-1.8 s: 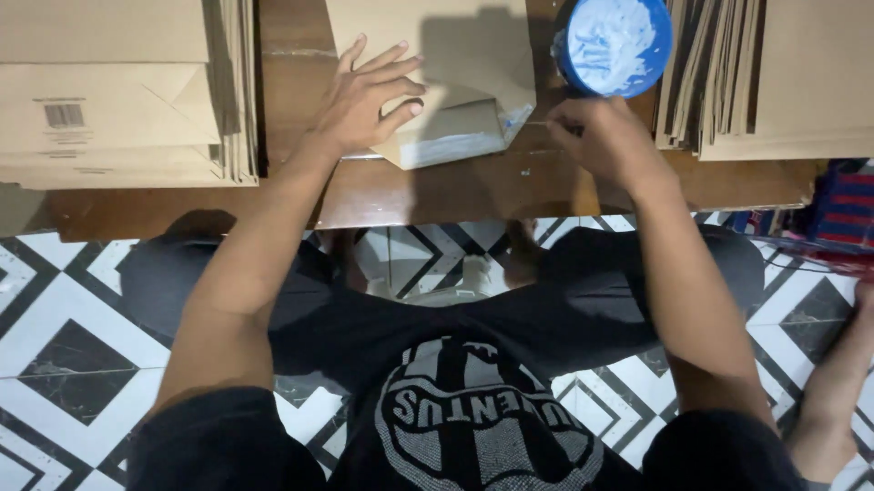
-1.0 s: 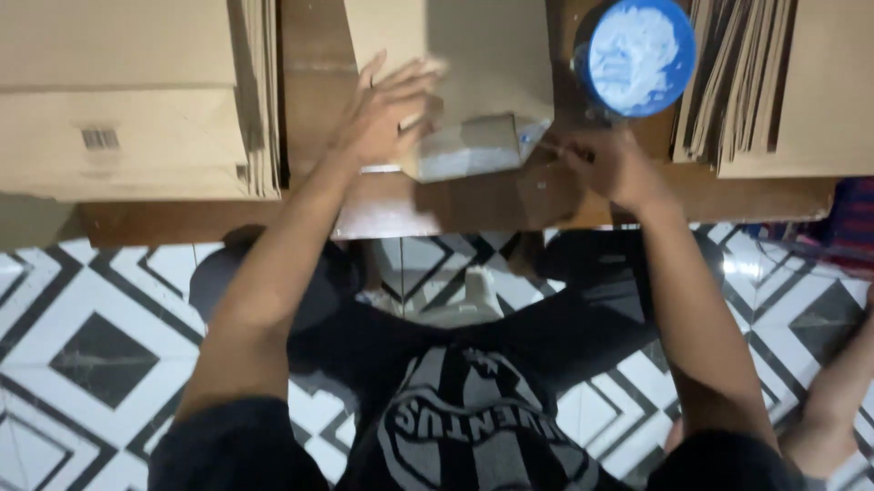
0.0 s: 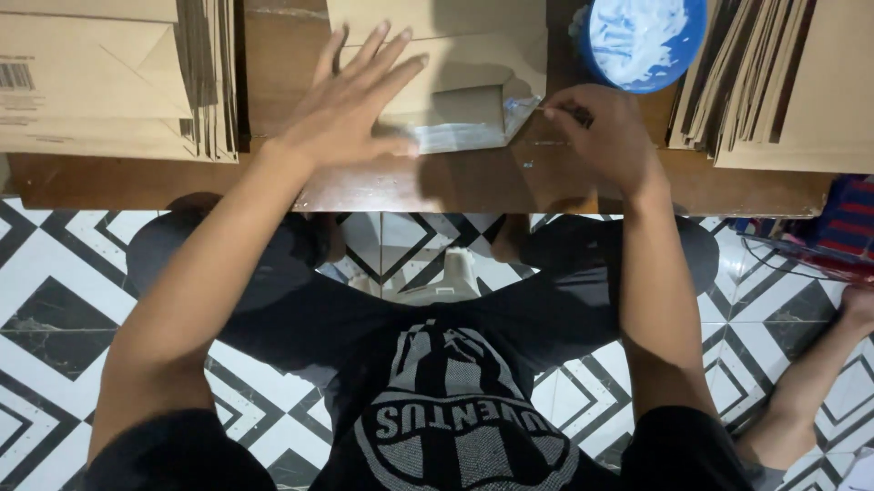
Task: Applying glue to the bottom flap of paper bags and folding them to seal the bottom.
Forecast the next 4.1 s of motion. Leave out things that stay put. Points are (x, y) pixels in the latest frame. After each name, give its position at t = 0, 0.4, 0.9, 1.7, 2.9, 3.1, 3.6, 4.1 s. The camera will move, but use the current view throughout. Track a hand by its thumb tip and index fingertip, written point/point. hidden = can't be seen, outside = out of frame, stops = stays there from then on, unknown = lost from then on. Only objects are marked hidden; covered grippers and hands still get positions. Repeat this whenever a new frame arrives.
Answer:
brown paper bag: (448, 60) (446, 53) (450, 40) (444, 4) (436, 27) (435, 25) (438, 34) (442, 19)
thin glue applicator stick: (541, 109) (539, 133) (540, 135) (544, 133) (540, 138) (529, 146) (550, 127) (548, 129)
left hand: (418, 152)/(421, 57) (383, 165)/(393, 61) (384, 160)/(395, 57) (393, 161)/(390, 68) (377, 168)/(385, 71) (377, 170)/(383, 71) (379, 168)/(388, 72) (396, 163)/(390, 76)
right hand: (553, 114)/(552, 104) (557, 135)/(552, 124) (561, 139)/(553, 126) (555, 143)/(553, 134) (546, 154)/(548, 148) (542, 157)/(542, 150) (559, 140)/(561, 138) (558, 142)/(557, 140)

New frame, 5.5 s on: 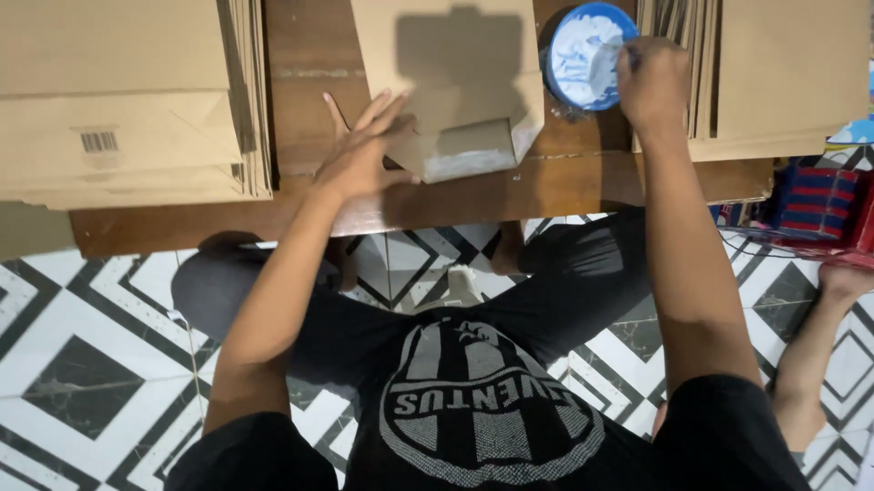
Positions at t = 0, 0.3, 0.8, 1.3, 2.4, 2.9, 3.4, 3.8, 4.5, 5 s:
brown paper bag: (451, 71) (457, 49) (465, 54) (465, 54) (471, 41) (446, 67) (447, 114) (456, 125) (462, 132) (467, 138)
thin glue applicator stick: (623, 57) (591, 58) (584, 59) (649, 53) (618, 69) (543, 122) (447, 186) (440, 193) (448, 187) (448, 190)
left hand: (418, 183)/(420, 124) (424, 185)/(423, 125) (430, 185)/(433, 123) (431, 187)/(432, 123) (439, 182)/(440, 124) (426, 182)/(421, 136) (397, 155)/(401, 140) (404, 149)/(398, 138) (406, 145)/(397, 132) (412, 143)/(407, 131)
right hand: (628, 56)/(629, 46) (594, 55)/(596, 48) (580, 57)/(578, 59) (636, 53)/(642, 50) (617, 67)/(615, 69) (559, 123)/(559, 130) (458, 195)/(460, 190) (456, 202)/(454, 197) (461, 194)/(466, 194) (461, 199)/(463, 200)

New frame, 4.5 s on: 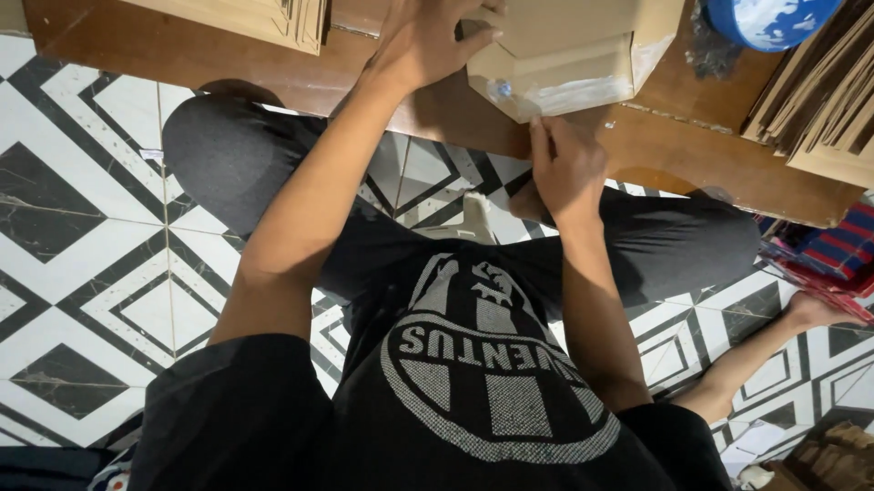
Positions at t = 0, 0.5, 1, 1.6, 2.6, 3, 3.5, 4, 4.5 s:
brown paper bag: (571, 41) (569, 51) (567, 62) (566, 67) (566, 64) (571, 65) (569, 72) stops
thin glue applicator stick: (524, 108) (523, 111) (501, 108) (497, 112) (532, 112) (546, 114) (549, 132) (548, 142) (515, 123)
left hand: (492, 34)/(487, 11) (497, 34)/(499, 14) (501, 38)/(501, 16) (504, 41)/(500, 21) (457, 66)/(508, 38) (479, 65)/(506, 50) stops
right hand: (539, 122)/(542, 123) (534, 128)/(536, 129) (512, 124)/(517, 133) (506, 131)/(509, 137) (538, 132)/(540, 136) (552, 131)/(553, 138) (558, 145)/(562, 160) (557, 158)/(559, 167) (525, 142)/(530, 147)

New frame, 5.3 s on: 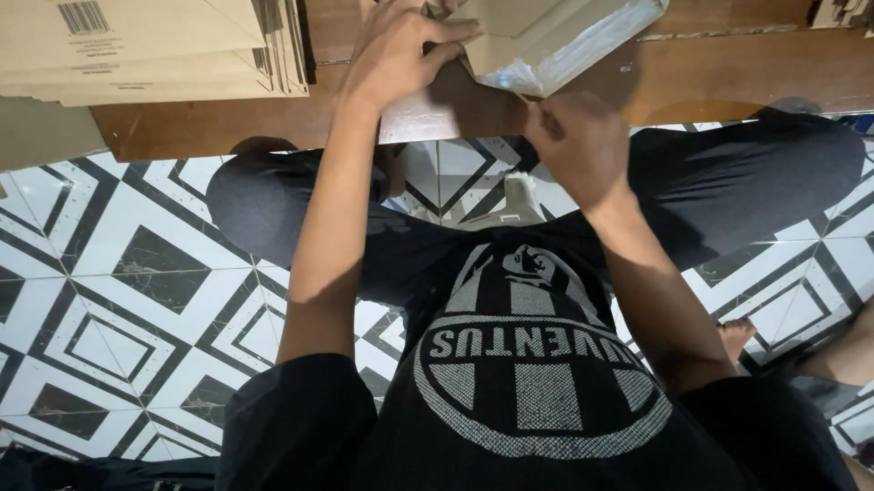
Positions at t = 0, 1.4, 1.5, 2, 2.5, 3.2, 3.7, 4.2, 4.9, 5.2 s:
brown paper bag: (553, 33) (555, 32) (557, 33) (552, 28) (547, 26) (546, 18) outside outside outside outside
thin glue applicator stick: (520, 97) (541, 90) (543, 97) (532, 90) (541, 90) (529, 105) (543, 110) (507, 104) (543, 95) (593, 47)
left hand: (459, 51)/(480, 27) (472, 50)/(481, 36) (471, 49)/(482, 36) (465, 44)/(476, 39) (458, 49)/(471, 39) (441, 50)/(468, 40) (459, 56)/(467, 33) (458, 56)/(467, 28) (444, 52)/outside (420, 32)/outside
right hand: (536, 110)/(542, 121) (551, 105)/(562, 118) (556, 111)/(567, 126) (543, 106)/(552, 110) (553, 105)/(563, 116) (543, 118)/(549, 122) (557, 123)/(565, 133) (522, 115)/(533, 130) (560, 109)/(565, 106) outside

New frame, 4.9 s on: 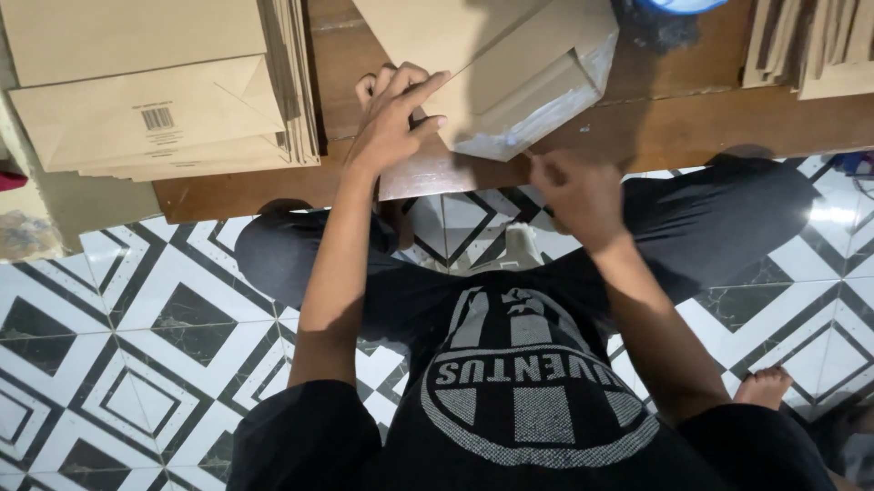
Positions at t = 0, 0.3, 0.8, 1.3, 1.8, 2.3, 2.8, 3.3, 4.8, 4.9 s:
brown paper bag: (494, 55) (504, 61) (516, 52) (516, 40) (513, 29) (513, 24) (510, 15) (508, 17) (497, 23) (500, 22)
thin glue applicator stick: (527, 153) (564, 111) (629, 36) outside stops
left hand: (442, 123)/(451, 77) (423, 109)/(449, 74) (419, 102)/(456, 84) (449, 172)/(454, 81) (450, 168)/(450, 88) (446, 153)/(448, 92) (449, 126)/(446, 84) (451, 102)/(445, 59) (444, 58)/(452, 37) (445, 58)/(453, 36)
right hand: (541, 163)/(546, 161) (726, 23)/(726, 40) outside outside (598, 148)/(580, 54) (588, 132)/(579, 56) (572, 102)/(575, 49) (562, 88)/(570, 47) (521, 38)/(528, 1) (526, 37)/outside

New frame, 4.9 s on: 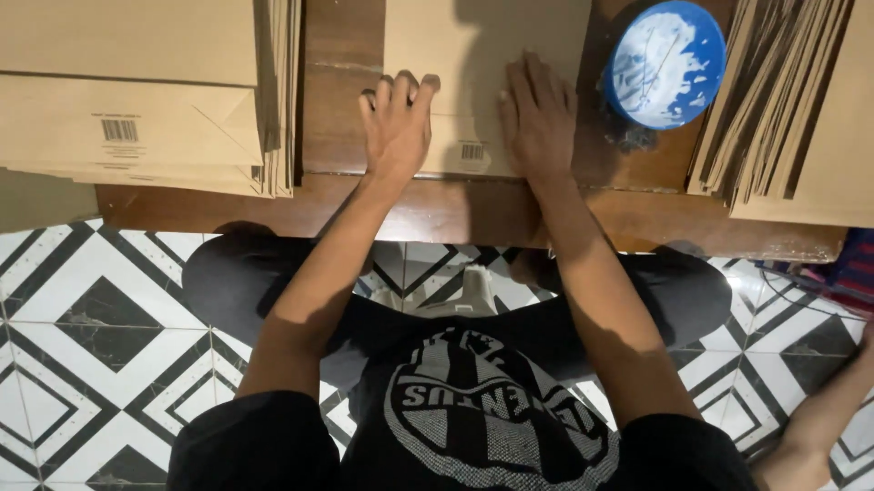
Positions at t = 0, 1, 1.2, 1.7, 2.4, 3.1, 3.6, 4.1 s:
brown paper bag: (481, 79) (478, 83) (477, 85) (485, 71) (472, 89) (467, 93) (473, 100) (474, 98)
left hand: (422, 102)/(433, 84) (425, 92)/(427, 74) (400, 71)/(407, 59) (474, 108)/(485, 80) (416, 100)/(418, 75) (415, 127)/(414, 79) (412, 152)/(415, 87) (422, 123)/(418, 89)
right hand: (503, 98)/(514, 65) (509, 95)/(510, 67) (513, 103)/(510, 74) (510, 107)/(507, 85) (513, 97)/(517, 76) (507, 123)/(513, 70) (528, 142)/(517, 74) (527, 126)/(520, 72)

